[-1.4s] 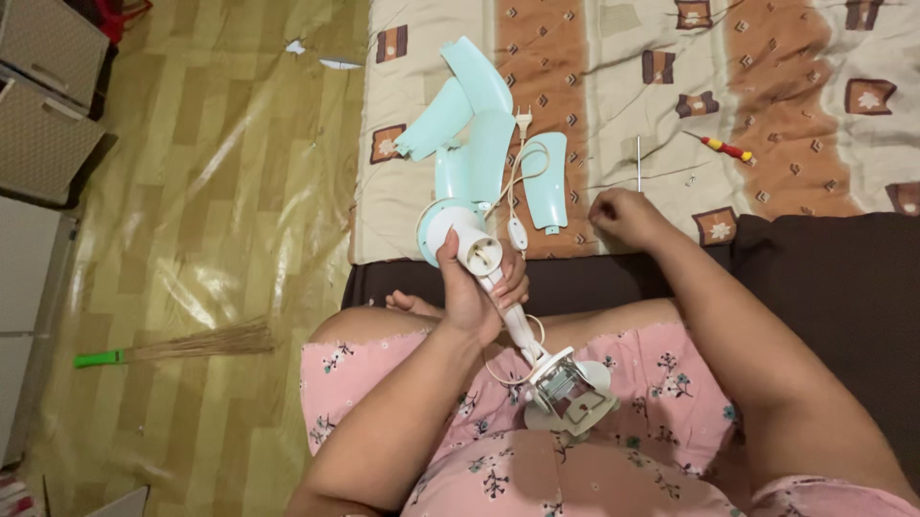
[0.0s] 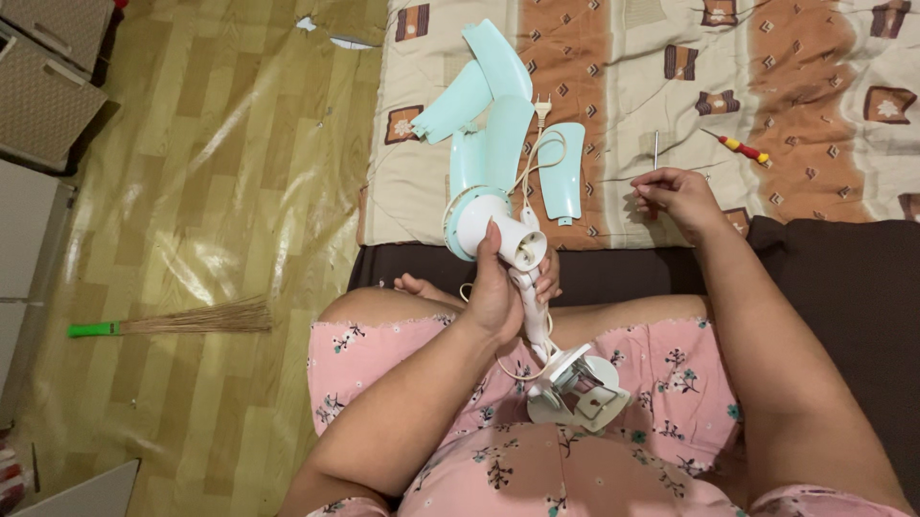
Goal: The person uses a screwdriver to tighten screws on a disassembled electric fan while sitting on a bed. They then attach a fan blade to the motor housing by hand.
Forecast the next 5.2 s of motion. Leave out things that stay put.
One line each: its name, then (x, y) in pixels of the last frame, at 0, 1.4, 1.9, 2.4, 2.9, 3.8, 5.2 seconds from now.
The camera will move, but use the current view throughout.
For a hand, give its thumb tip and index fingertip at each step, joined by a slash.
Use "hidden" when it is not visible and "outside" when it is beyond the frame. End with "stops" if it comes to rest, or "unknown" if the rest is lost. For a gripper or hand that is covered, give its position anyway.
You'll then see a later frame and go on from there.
left hand: (488, 221)/(537, 272) (482, 220)/(536, 264) (483, 222)/(541, 260) (486, 226)/(537, 259) (487, 228)/(539, 251) (500, 232)/(552, 264) (468, 223)/(528, 260)
right hand: (643, 189)/(637, 184) (627, 272)/(599, 243) (579, 327)/(545, 296) (559, 280)/(555, 270) (546, 279)/(533, 265) (529, 278)/(530, 264) (637, 202)/(653, 213)

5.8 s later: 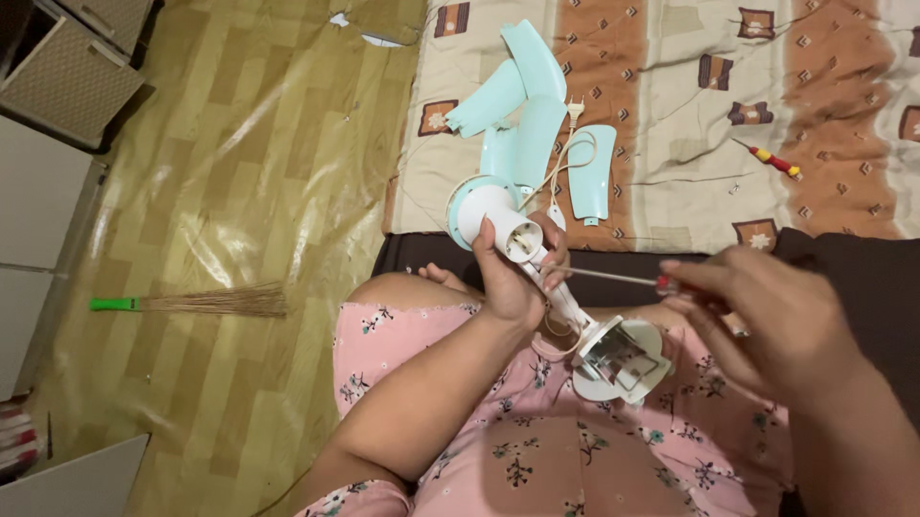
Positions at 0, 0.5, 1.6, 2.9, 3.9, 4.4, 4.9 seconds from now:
long red-handled screwdriver: (647, 283) (609, 295) (600, 332) (593, 333) (590, 325) (579, 335) (590, 333)
left hand: (479, 217)/(546, 246) (482, 223)/(554, 250) (485, 241)/(550, 242) (475, 236)/(543, 238) stops
right hand: (676, 298)/(679, 264) (639, 312)/(654, 292) (607, 368)/(665, 357) (594, 374)/(640, 335) (621, 361)/(641, 345) (590, 371)/(621, 350) (598, 364)/(629, 338)

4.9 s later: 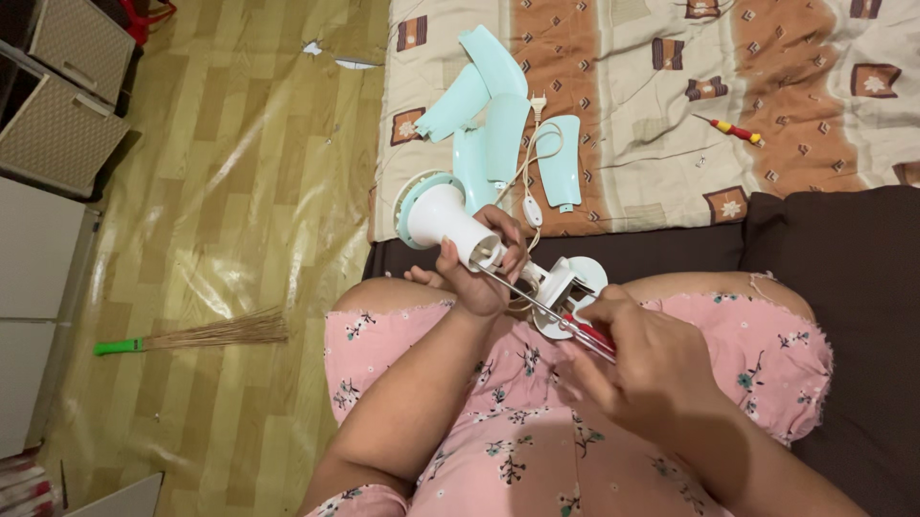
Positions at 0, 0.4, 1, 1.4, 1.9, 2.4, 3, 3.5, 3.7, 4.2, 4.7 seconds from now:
white clip fan body with mint rim: (490, 253) (488, 251) (485, 253) (481, 249) (482, 246) (487, 243) (491, 241) (507, 257) stops
long red-handled screwdriver: (553, 314) (551, 300) (556, 300) (559, 295) (567, 304) (559, 308) (536, 270) (521, 259) (506, 245) (535, 234) (545, 249)
left hand: (438, 240)/(508, 237) (440, 244)/(504, 232) (459, 267)/(510, 235) (458, 261)/(503, 227) (470, 259)/(508, 221) (489, 261)/(513, 217) (435, 216)/(511, 224) (462, 205)/(531, 220) (465, 208)/(530, 218) (467, 214)/(526, 224) (465, 215)/(523, 225)
right hand: (567, 344)/(593, 316) (574, 325)/(587, 310) (584, 303)/(581, 318) (599, 311)/(599, 289) (576, 336)/(589, 308) (582, 313)/(563, 331) (571, 300)/(556, 267) (554, 283)/(567, 280) (555, 268)/(551, 243) (547, 239)/(575, 224) (575, 282)/(597, 248)

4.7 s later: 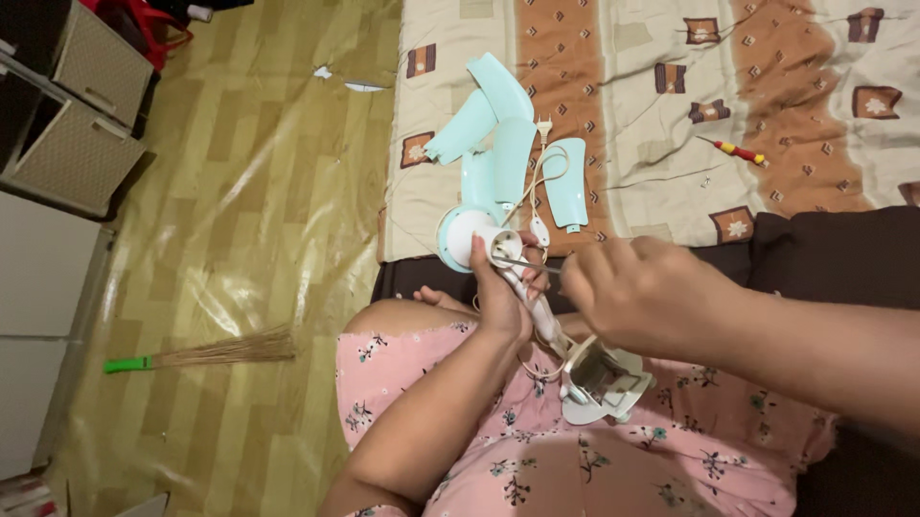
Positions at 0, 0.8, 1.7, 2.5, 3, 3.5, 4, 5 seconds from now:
long red-handled screwdriver: (553, 270) (530, 303) (538, 325) (553, 358) (536, 371) (511, 375) (509, 359) hidden
left hand: (473, 235)/(530, 244) (463, 233)/(529, 248) (469, 238)/(540, 254) (485, 241)/(559, 261) (488, 250)/(565, 277) (488, 247)/(562, 289) (499, 244)/(571, 289) (483, 230)/(544, 251)
right hand: (585, 302)/(605, 268) (577, 351)/(559, 308) (573, 413)/(542, 362) (524, 399)/(553, 361) (533, 424)/(526, 397) (503, 446)/(491, 427) (502, 448)/(484, 434) (633, 148)/(626, 138)

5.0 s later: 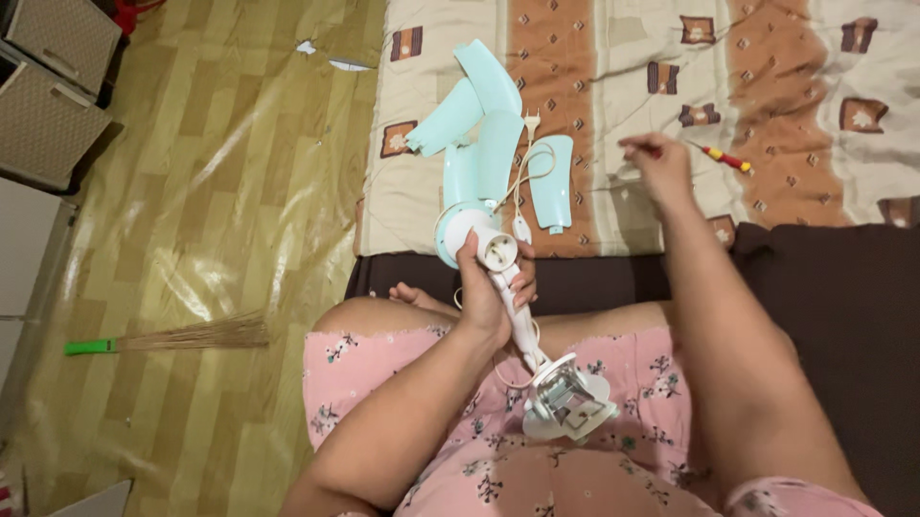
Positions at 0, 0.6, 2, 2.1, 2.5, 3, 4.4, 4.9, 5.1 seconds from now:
long red-handled screwdriver: hidden hidden hidden hidden (539, 238) (560, 228) (570, 240) stops
right hand: (626, 149)/(620, 139) (594, 165)/(602, 166) (504, 240)/(511, 237) (503, 240)/(511, 237) (503, 241)/(525, 230) (508, 240)/(519, 217) (685, 262)/(652, 279) (683, 259)/(651, 275) (688, 267)/(655, 279)

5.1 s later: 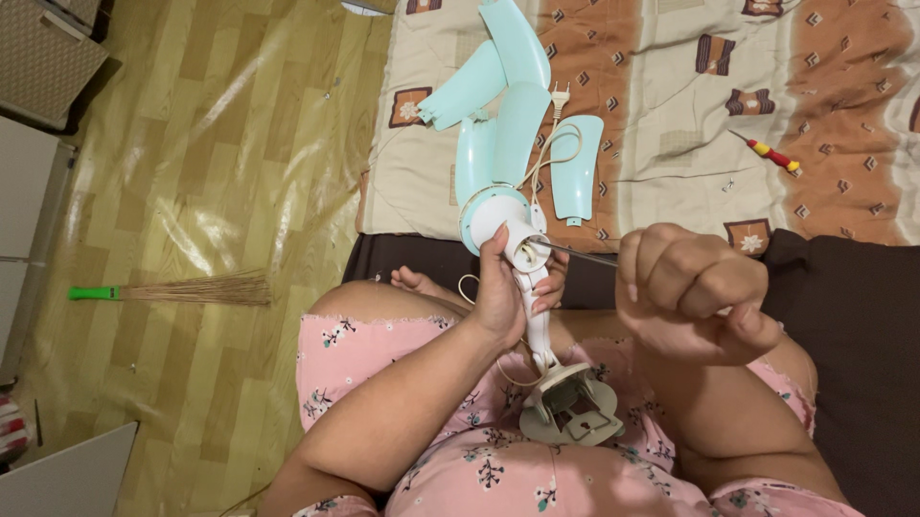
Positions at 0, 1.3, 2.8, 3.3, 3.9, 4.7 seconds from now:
long red-handled screwdriver: (604, 261) (560, 261) (582, 296) (568, 291) (553, 275) (560, 273)
left hand: (497, 224)/(562, 264) (501, 227)/(550, 248) (501, 221)/(560, 261) (501, 219)/(557, 264) (505, 217)/(561, 256) (507, 219)/(558, 255)
right hand: (743, 319)/(695, 317) (585, 296)/(583, 272) (587, 321)/(637, 311) (593, 335)/(615, 303) (610, 316)/(604, 293) (616, 288)/(604, 259)

